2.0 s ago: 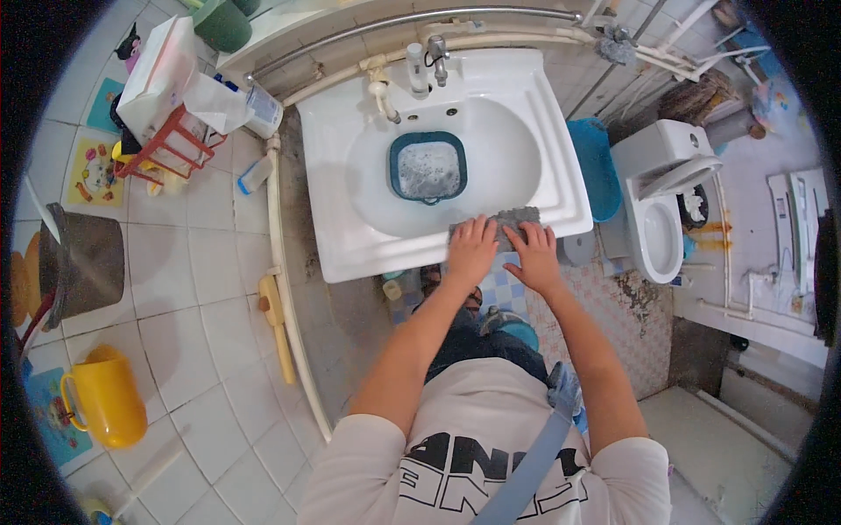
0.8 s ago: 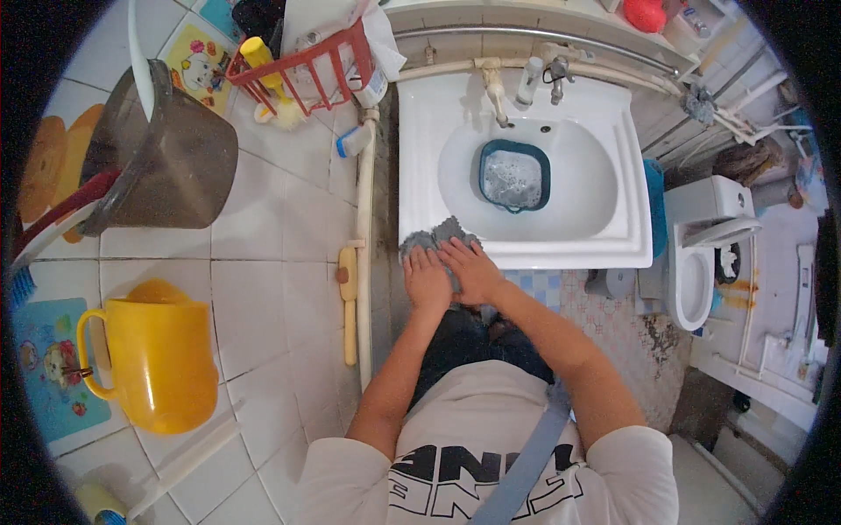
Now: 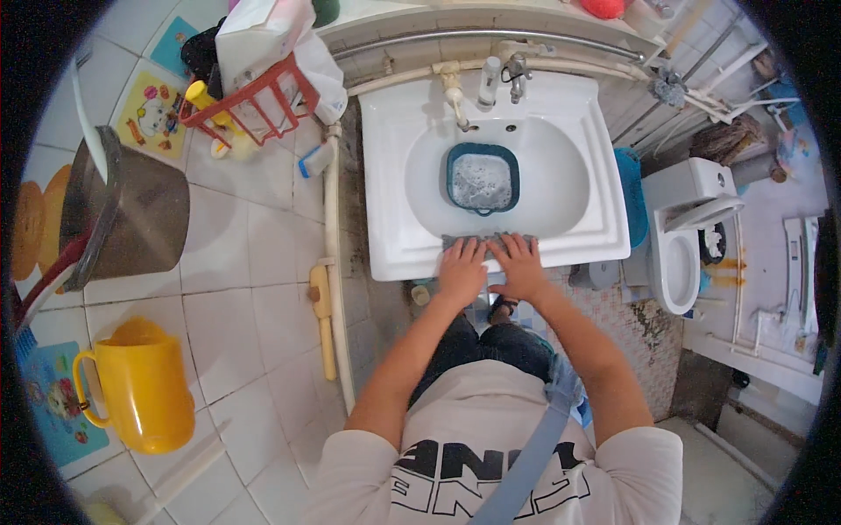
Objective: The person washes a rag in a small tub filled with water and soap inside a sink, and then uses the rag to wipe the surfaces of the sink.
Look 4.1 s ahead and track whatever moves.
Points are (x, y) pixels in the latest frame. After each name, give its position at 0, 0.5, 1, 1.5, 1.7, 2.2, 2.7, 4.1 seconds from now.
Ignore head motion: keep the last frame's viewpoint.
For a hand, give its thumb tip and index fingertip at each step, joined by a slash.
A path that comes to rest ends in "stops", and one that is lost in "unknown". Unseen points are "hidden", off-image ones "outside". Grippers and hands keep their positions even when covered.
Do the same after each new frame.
gray cleaning rag: (489, 248) (525, 242) (530, 246) (595, 233) (594, 221) (597, 198) (597, 183) (575, 126)
left hand: (480, 268)/(481, 243) (518, 277)/(523, 246) (515, 276)/(523, 248) (583, 272)/(594, 241) (589, 268)/(595, 231) (599, 252)/(595, 213) (601, 229)/(596, 195) (580, 150)/(573, 130)
right hand: (490, 289)/(489, 244) (530, 289)/(532, 248) (529, 293)/(536, 251) (597, 260)/(604, 244) (596, 250)/(602, 231) (602, 221)/(604, 205) (598, 208)/(605, 189) (579, 142)/(585, 130)

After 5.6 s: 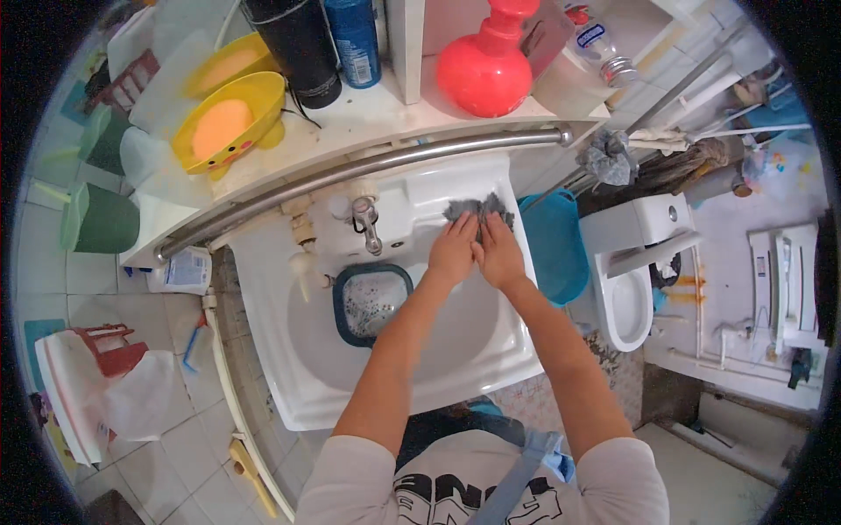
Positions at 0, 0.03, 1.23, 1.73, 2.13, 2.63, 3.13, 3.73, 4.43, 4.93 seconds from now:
gray cleaning rag: (477, 213) (475, 216) (505, 280) (472, 338) (493, 306) (394, 325) (367, 307) (375, 316) (415, 328) (418, 333)
left hand: (473, 239)/(477, 217) (472, 243)/(477, 221) (490, 307)/(501, 294) (454, 328)/(468, 317) (470, 338)/(483, 326) (375, 324)/(376, 307) (363, 329)/(363, 307) (368, 317)/(360, 304) (424, 341)/(413, 304) (421, 339)/(418, 305)
right hand: (475, 241)/(487, 218) (478, 244)/(486, 222) (513, 306)/(509, 288) (495, 335)/(482, 322) (501, 332)/(493, 319) (418, 326)/(413, 312) (386, 319)/(385, 307) (389, 319)/(382, 310) (423, 337)/(422, 323) (435, 350)/(425, 322)

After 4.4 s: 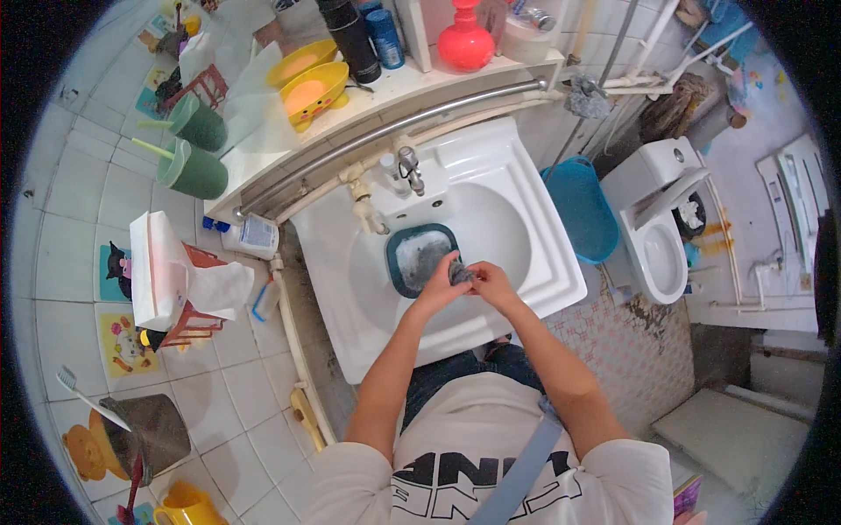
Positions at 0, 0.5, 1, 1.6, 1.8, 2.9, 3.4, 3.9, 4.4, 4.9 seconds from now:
gray cleaning rag: (460, 273) (477, 276) (488, 278) (449, 292) (405, 272) (424, 276) (419, 305) (396, 311) (372, 304) (379, 255)
small dark teal square tub: (423, 260) (423, 260) (423, 260) (423, 260) (423, 260) (441, 267) (429, 261) (422, 260) stops
left hand: (468, 281)/(455, 252) (466, 278)/(459, 250) (470, 276)/(468, 269) (446, 293)/(447, 288) (416, 291)/(417, 278) (422, 279)/(411, 270) (409, 284)/(406, 274) (401, 287)/(391, 277) (400, 297)/(386, 291) (384, 261)/(360, 244)
right hand: (468, 281)/(465, 270) (479, 279)/(466, 250) (476, 280)/(481, 275) (456, 299)/(460, 294) (451, 299)/(453, 281) (459, 321)/(458, 303) (460, 319)/(458, 300) (459, 311)/(463, 288) (459, 284)/(464, 279) (453, 282)/(458, 271)

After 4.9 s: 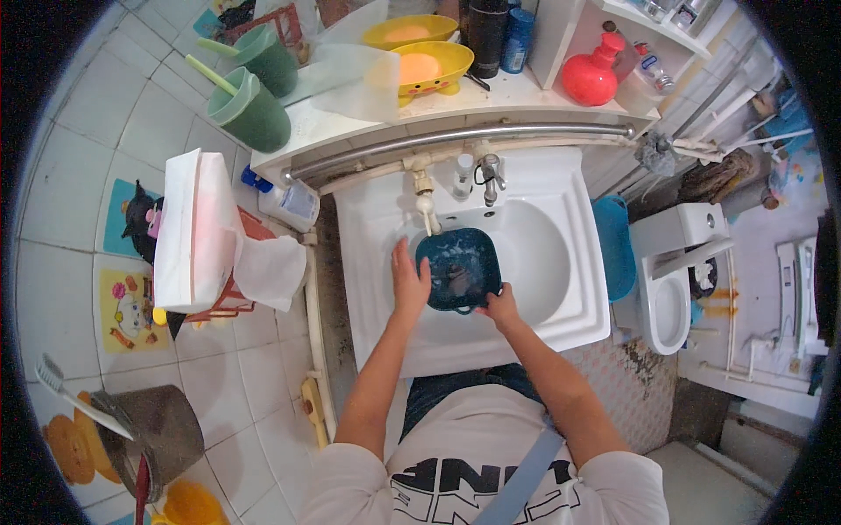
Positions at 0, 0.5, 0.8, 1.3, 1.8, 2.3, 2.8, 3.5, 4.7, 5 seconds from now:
gray cleaning rag: (456, 282) (456, 282) (456, 282) (456, 282) (455, 257) (442, 261) (453, 261) (450, 271) (444, 234) (454, 253)
left hand: (430, 260)/(410, 237) (435, 216)/(437, 201) (436, 216)/(431, 193) (430, 294)/(427, 282) (433, 290)/(428, 282) (440, 285)/(435, 266) (447, 267)/(442, 260) (449, 268)/(447, 259) (441, 275)/(442, 257) (432, 218)/(414, 201)
right hand: (486, 295)/(493, 285) (485, 290)/(491, 281) (485, 289)/(492, 279) (487, 295)/(492, 286) (482, 293)/(480, 282) (471, 291)/(466, 285) (477, 273)/(475, 262) (472, 269)/(469, 263) (476, 275)/(472, 257) (470, 295)/(468, 281)

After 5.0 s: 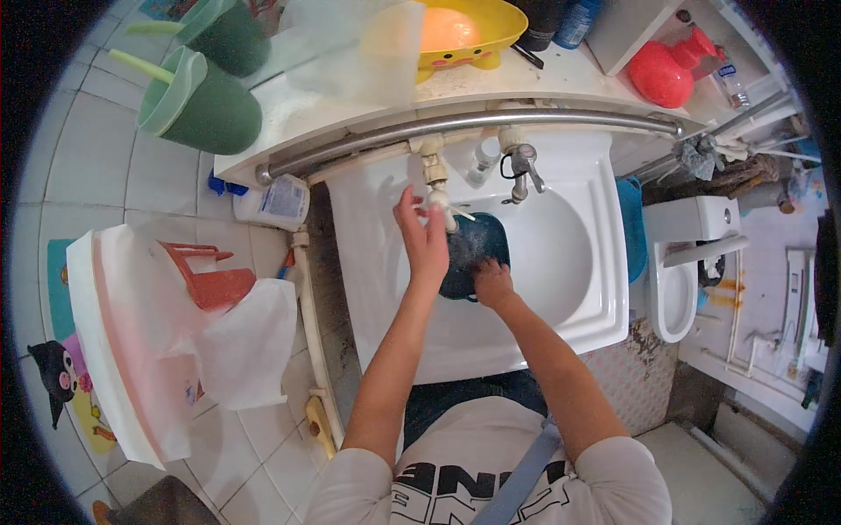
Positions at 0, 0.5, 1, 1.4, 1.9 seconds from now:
gray cleaning rag: (473, 266) (463, 271) (473, 269) (461, 272) (461, 280)
left hand: (440, 212)/(419, 191) (435, 250)/(435, 246) (457, 254)/(451, 252) (457, 272)/(446, 259) (446, 251)/(459, 257)
right hand: (478, 286)/(476, 269) (461, 278)/(462, 266) (487, 269)/(489, 253) (474, 270)/(472, 258) (464, 286)/(461, 276)

